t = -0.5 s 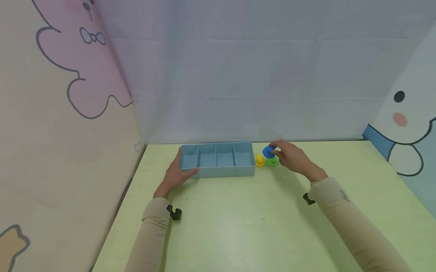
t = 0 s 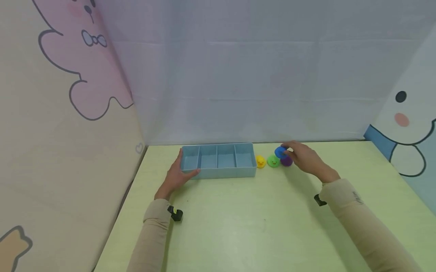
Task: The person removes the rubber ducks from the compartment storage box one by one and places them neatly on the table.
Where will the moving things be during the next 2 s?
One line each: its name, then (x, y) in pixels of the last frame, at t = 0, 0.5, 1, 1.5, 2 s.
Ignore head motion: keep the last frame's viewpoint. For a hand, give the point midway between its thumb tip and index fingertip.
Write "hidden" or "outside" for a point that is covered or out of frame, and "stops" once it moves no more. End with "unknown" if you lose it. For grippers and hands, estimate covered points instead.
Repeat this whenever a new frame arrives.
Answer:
blue rubber duck: (281, 152) (290, 152) (298, 152) (300, 158) (300, 159)
right hand: (282, 150) (292, 149) (300, 150) (301, 155) (302, 157)

